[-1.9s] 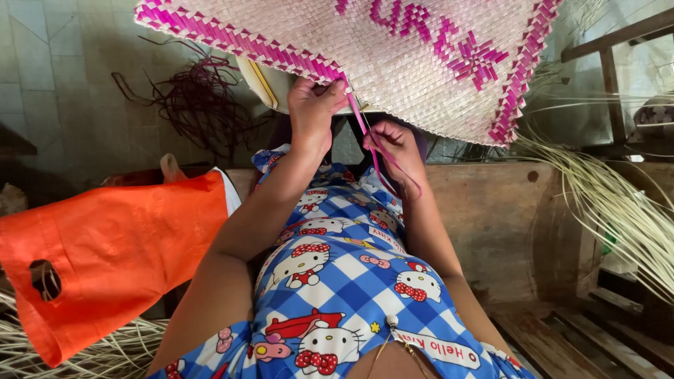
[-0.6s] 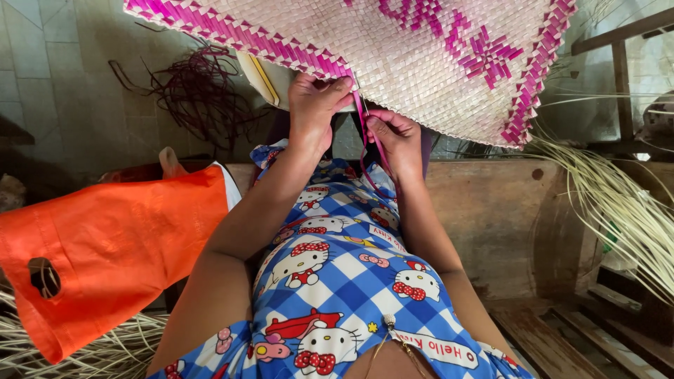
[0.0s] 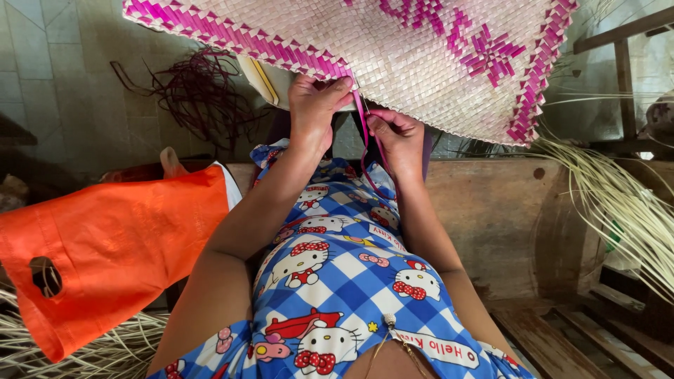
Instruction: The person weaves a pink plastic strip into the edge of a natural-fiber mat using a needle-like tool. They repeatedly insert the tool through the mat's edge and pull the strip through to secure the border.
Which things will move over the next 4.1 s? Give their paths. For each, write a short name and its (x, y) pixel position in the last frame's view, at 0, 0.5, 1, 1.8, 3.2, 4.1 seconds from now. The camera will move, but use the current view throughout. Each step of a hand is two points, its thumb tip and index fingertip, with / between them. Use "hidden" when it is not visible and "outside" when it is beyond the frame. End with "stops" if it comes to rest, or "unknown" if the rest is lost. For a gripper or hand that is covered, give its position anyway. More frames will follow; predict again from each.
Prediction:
woven mat with pink lettering and border: (406, 49) (407, 50) (408, 54) (389, 51) (385, 49) (382, 53)
pink plastic strip: (365, 128) (364, 129) (364, 131) (368, 132) (349, 121) (336, 72)
thin metal needle tool: (357, 86) (357, 90) (356, 90) (333, 67) (339, 53) hidden
left hand: (347, 81)/(331, 80) (344, 80)/(340, 80) (332, 65)/(337, 65) (325, 73)/(321, 77) (325, 75)/(316, 90) (343, 100)/(346, 103)
right hand: (368, 118)/(369, 111) (366, 118)/(366, 111) (367, 129)/(368, 122) (394, 171)/(389, 155) (363, 23)/(367, 23) (343, 28)/(335, 48)

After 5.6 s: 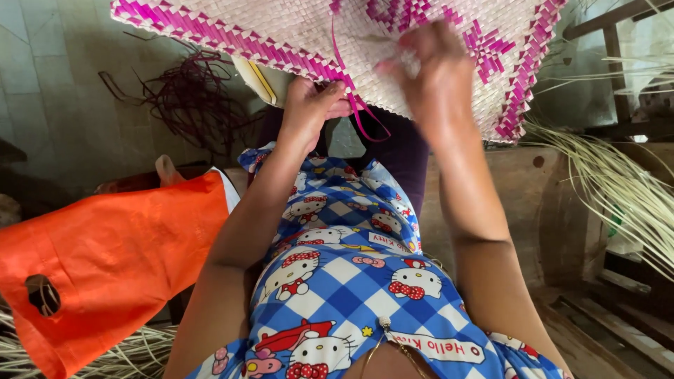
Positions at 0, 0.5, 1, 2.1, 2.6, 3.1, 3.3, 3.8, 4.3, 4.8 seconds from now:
pink plastic strip: (339, 58) (339, 47) (332, 47) (329, 48) (341, 73) (321, 44) (318, 37) (321, 44) (321, 47) (321, 41)
left hand: (344, 83)/(335, 102) (345, 96)/(341, 78) (338, 94)/(329, 87) (341, 93)/(330, 95) (344, 103)/(336, 99) (344, 101)/(339, 98) (342, 103)/(334, 96) (341, 98)/(332, 103) stops
right hand: (375, 64)/(404, 45) (354, 103)/(355, 104) (356, 88)/(352, 90) (368, 78)/(369, 91) (333, 61)/(333, 59) unknown

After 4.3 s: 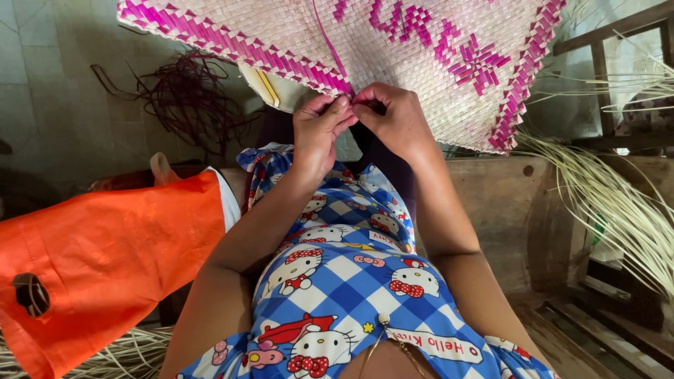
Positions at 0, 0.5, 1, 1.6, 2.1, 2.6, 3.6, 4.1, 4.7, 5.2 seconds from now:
left hand: (343, 96)/(334, 101) (347, 96)/(338, 102) (348, 99)/(345, 102) (350, 96)/(350, 99) (348, 99)/(343, 99) (347, 97)/(337, 98) (351, 93)/(353, 95) (354, 94)/(356, 96) (355, 95)/(353, 97) (358, 96)/(360, 98)
right hand: (353, 106)/(354, 104) (353, 112)/(351, 115) (360, 37)/(352, 48) (342, 65)/(341, 57) (338, 40)/(349, 49) (353, 102)/(358, 101) (327, 48)/(334, 46) (322, 23)/(327, 28) (317, 17)/(320, 21) (311, 14)/(316, 17)

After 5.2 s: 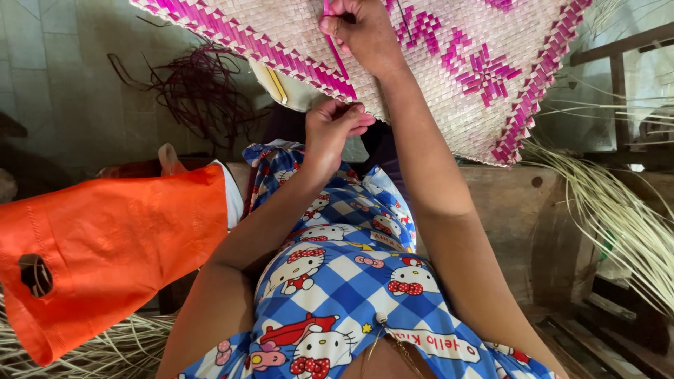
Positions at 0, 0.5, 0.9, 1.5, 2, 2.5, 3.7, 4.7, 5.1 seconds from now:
pink plastic strip: (332, 46) (326, 41) (324, 35) (400, 18) (414, 62) (371, 41) (396, 109) (378, 53) (418, 99)
left hand: (362, 106)/(364, 108) (357, 104)/(360, 110) (353, 104)/(362, 110) (362, 133)/(366, 142) (389, 110)/(390, 96) (397, 118)/(394, 115) (379, 115)/(381, 104) (447, 140)/(468, 128) (422, 94)/(402, 119)
right hand: (320, 23)/(324, 27) (344, 37)/(339, 27) (400, 12)/(397, 14) (414, 54)/(403, 61) (399, 116)/(399, 116) (401, 122)/(404, 121) (426, 140)/(425, 139) (468, 163)/(473, 162) (465, 169)/(465, 172)

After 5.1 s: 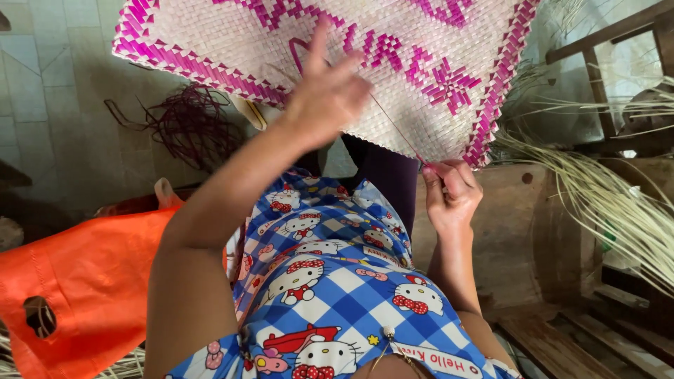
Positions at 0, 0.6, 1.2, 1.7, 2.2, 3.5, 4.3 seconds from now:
pink plastic strip: (377, 103) (356, 74) (369, 65) (371, 74) (383, 27) (288, 57) (290, 54)
left hand: (375, 98)/(361, 124) (302, 47)/(295, 30) (334, 136)/(345, 133) (334, 151)/(345, 141) (313, 134)/(303, 116) (325, 122)/(309, 106) (327, 120)/(314, 118)
right hand: (429, 167)/(429, 170) (443, 173)/(444, 173) (477, 143)/(481, 138) (503, 135)/(505, 128) (410, 89)/(409, 86) (306, 32)/(307, 39) (297, 36)/(298, 46)

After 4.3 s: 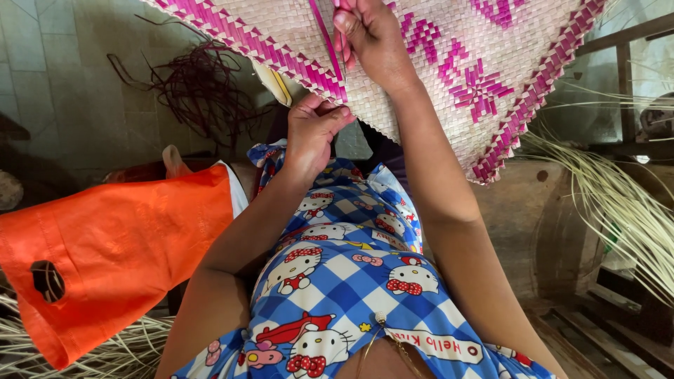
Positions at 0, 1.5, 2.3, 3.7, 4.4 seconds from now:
pink plastic strip: (324, 34) (321, 33) (321, 37) (329, 47) (333, 44)
thin metal needle tool: (343, 65) (344, 64) (341, 66) (345, 91) (350, 91)
left hand: (348, 111)/(334, 106) (345, 110)/(324, 108) (345, 112)/(324, 108) (344, 112)/(334, 102) (360, 122)/(326, 115)
right hand: (336, 15)/(335, 26) (333, 14)/(338, 30) (333, 17)/(336, 35) (333, 53)/(337, 57) (341, 50)/(344, 47)

